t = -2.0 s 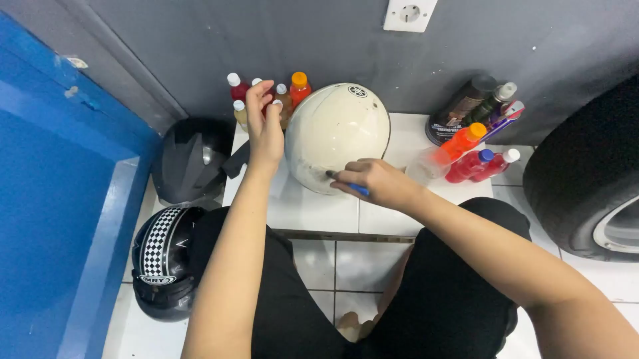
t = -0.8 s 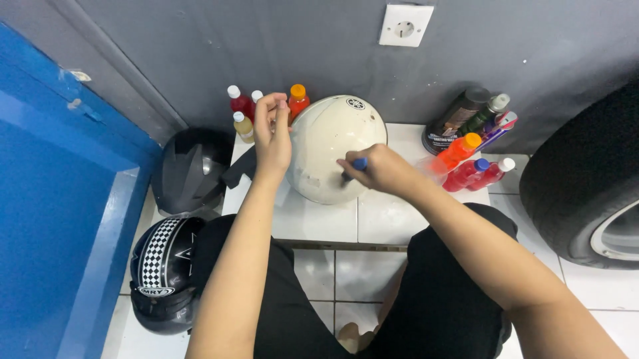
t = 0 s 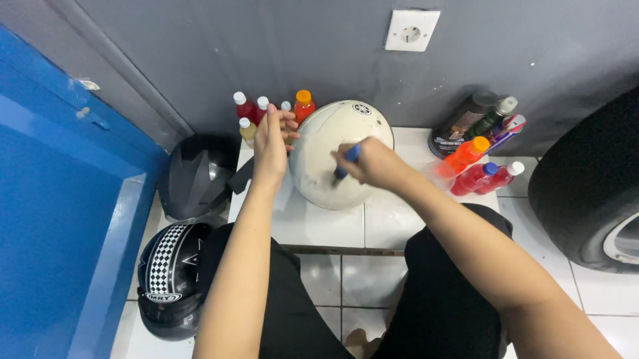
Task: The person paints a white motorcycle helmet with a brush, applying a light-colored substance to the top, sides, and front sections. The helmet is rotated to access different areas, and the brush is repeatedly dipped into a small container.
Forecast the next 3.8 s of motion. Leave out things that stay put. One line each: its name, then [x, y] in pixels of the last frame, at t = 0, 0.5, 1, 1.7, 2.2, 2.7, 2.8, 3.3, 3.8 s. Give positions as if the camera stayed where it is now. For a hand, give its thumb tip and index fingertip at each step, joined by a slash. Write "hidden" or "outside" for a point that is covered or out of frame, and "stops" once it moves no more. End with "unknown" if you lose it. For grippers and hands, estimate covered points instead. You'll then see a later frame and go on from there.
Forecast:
blue-handled paintbrush: [345, 164] [347, 129] [349, 130] [365, 127] [393, 136] [407, 124] [408, 126] [405, 122] [393, 112]
left hand: [269, 105]/[293, 118] [265, 108]/[292, 128] [264, 108]/[289, 133] [276, 109]/[294, 133] [304, 116]/[315, 132] [310, 114]/[316, 128] [302, 111]/[309, 124] [311, 113]/[311, 125] [310, 127]/[279, 128]
right hand: [335, 160]/[345, 169] [338, 123]/[343, 134] [340, 124]/[345, 135] [356, 118]/[362, 134] [381, 130]/[390, 143] [397, 113]/[401, 128] [396, 113]/[403, 131] [398, 108]/[400, 128] [389, 98]/[392, 116]

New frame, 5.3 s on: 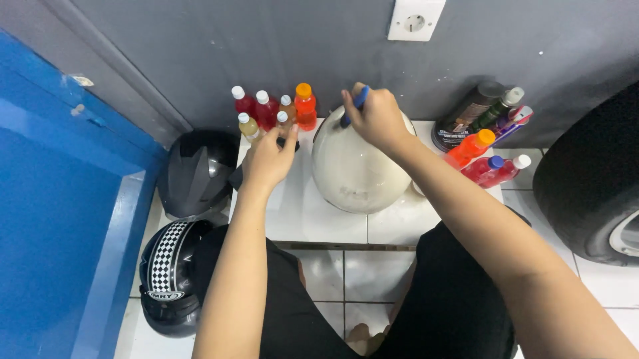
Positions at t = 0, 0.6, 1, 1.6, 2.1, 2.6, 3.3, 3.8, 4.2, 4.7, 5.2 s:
blue-handled paintbrush: [353, 107] [334, 144] [376, 103] [358, 140] [355, 172] [348, 121] [359, 108] [391, 111] [357, 196] [374, 202] [396, 184]
left hand: [300, 126]/[292, 139] [297, 123]/[292, 144] [299, 127]/[292, 148] [303, 131]/[295, 149] [304, 137]/[289, 150] [298, 141]/[283, 152] [290, 142]/[278, 154] [293, 144]/[280, 155] [298, 152]/[284, 163] [308, 161]/[293, 161] [319, 200]/[330, 212]
right hand: [346, 98]/[356, 109] [323, 142]/[332, 141] [371, 93]/[380, 102] [352, 135]/[361, 138] [342, 168]/[351, 171] [341, 120]/[349, 121] [351, 99]/[362, 105] [384, 97]/[388, 113] [343, 195]/[351, 195] [363, 205]/[372, 204] [387, 186]/[395, 188]

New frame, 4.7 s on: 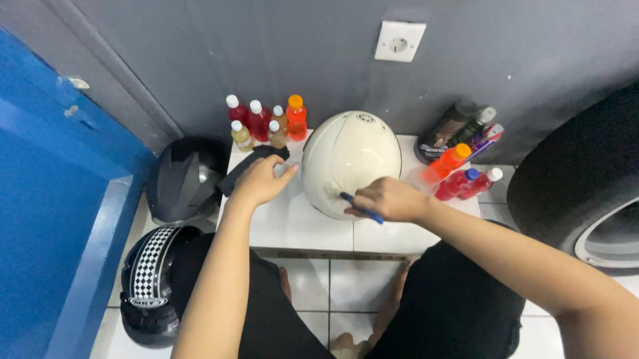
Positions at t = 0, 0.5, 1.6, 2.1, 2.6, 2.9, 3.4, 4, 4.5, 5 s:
white motorcycle helmet: [351, 165] [351, 165] [327, 159] [324, 156] [326, 160] [329, 175] [333, 178] [337, 172] [345, 164] [335, 166]
blue-handled paintbrush: [358, 205] [379, 188] [364, 199] [364, 214] [380, 205] [406, 171] [410, 164] [383, 180] [368, 201] [355, 179]
left hand: [297, 165]/[283, 165] [307, 205]/[317, 217] [278, 187]/[271, 191] [358, 120]/[325, 100] [361, 140]/[344, 117] [361, 166]/[353, 138] [345, 171]/[324, 136] [331, 195]/[301, 138] [340, 193]/[315, 125] [291, 164]/[279, 136]
right hand: [349, 208]/[357, 207] [371, 190]/[379, 192] [354, 198]/[363, 201] [354, 217]/[359, 218] [371, 208]/[376, 209] [401, 164]/[403, 173] [403, 155]/[405, 168] [374, 175]/[380, 182] [358, 200]/[365, 203] [348, 180]/[353, 181]

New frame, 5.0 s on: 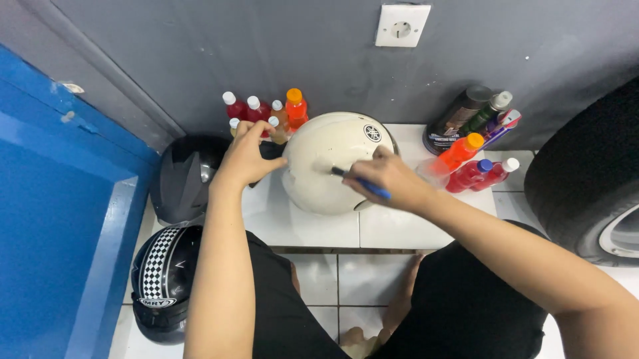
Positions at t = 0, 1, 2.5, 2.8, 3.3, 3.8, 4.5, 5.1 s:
blue-handled paintbrush: [355, 179] [319, 207] [360, 195] [412, 131] [353, 135] [335, 138] [374, 116] [368, 129]
left hand: [288, 165]/[275, 135] [272, 138]/[265, 118] [299, 153]/[300, 136] [305, 163]/[307, 148] [293, 144]/[295, 139] [282, 140]/[286, 138] [287, 145]/[290, 140] [289, 148]/[292, 141]
right hand: [348, 181]/[354, 183] [302, 204]/[311, 204] [350, 194]/[361, 196] [413, 115]/[412, 134] [346, 128]/[352, 137] [327, 128]/[337, 135] [368, 105]/[377, 117] [357, 118]/[366, 134]

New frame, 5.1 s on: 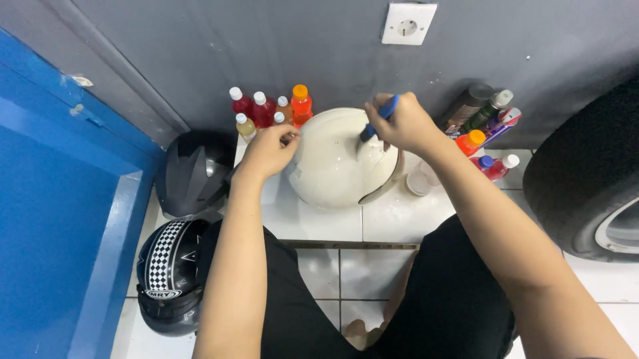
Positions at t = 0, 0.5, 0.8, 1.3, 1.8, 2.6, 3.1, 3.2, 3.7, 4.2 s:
white motorcycle helmet: [344, 158] [345, 157] [345, 158] [349, 158] [351, 158] [349, 148] [345, 142] stops
blue-handled paintbrush: [376, 122] [387, 118] [409, 115] [422, 119] [412, 122] [413, 128] [389, 150] [393, 147] [376, 155] [374, 148]
left hand: [299, 141]/[301, 134] [303, 156]/[304, 137] [313, 168]/[308, 138] [313, 168]/[308, 137] [314, 167]/[309, 139] [319, 164]/[308, 124] [315, 155]/[303, 120] [314, 155]/[303, 121] [315, 154]/[302, 121] [260, 229]/[262, 206]
right hand: [366, 111]/[375, 127] [375, 109]/[384, 126] [399, 103]/[407, 123] [418, 105]/[423, 125] [405, 109]/[410, 130] [406, 115]/[414, 137] [379, 142]/[387, 155] [381, 142]/[390, 148] [367, 153]/[376, 158] [364, 144]/[373, 148]

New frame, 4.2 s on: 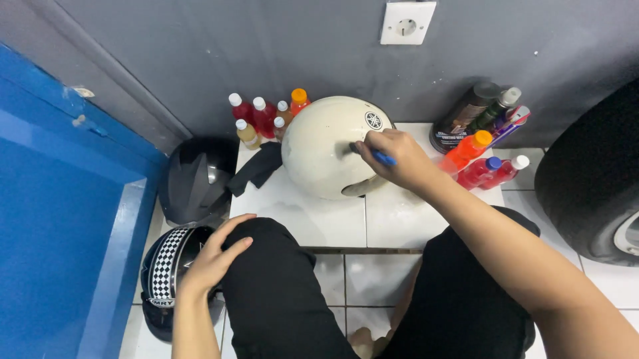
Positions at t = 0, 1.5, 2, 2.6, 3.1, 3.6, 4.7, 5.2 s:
blue-handled paintbrush: [370, 153] [368, 171] [386, 155] [373, 154] [358, 162] [356, 173] [369, 147] [353, 172]
left hand: [254, 238]/[257, 214] [277, 239]/[264, 221] [293, 241]/[277, 230] [311, 297]/[300, 276] [312, 287]/[311, 279] [334, 330]/[309, 300] [279, 237]/[265, 225] [310, 255]/[293, 244]
right hand: [360, 148]/[370, 153] [353, 171]/[373, 176] [375, 156]/[382, 159] [363, 158]/[370, 158] [345, 162]/[357, 163] [343, 174]/[359, 177] [358, 151]/[363, 153] [341, 172]/[348, 172]

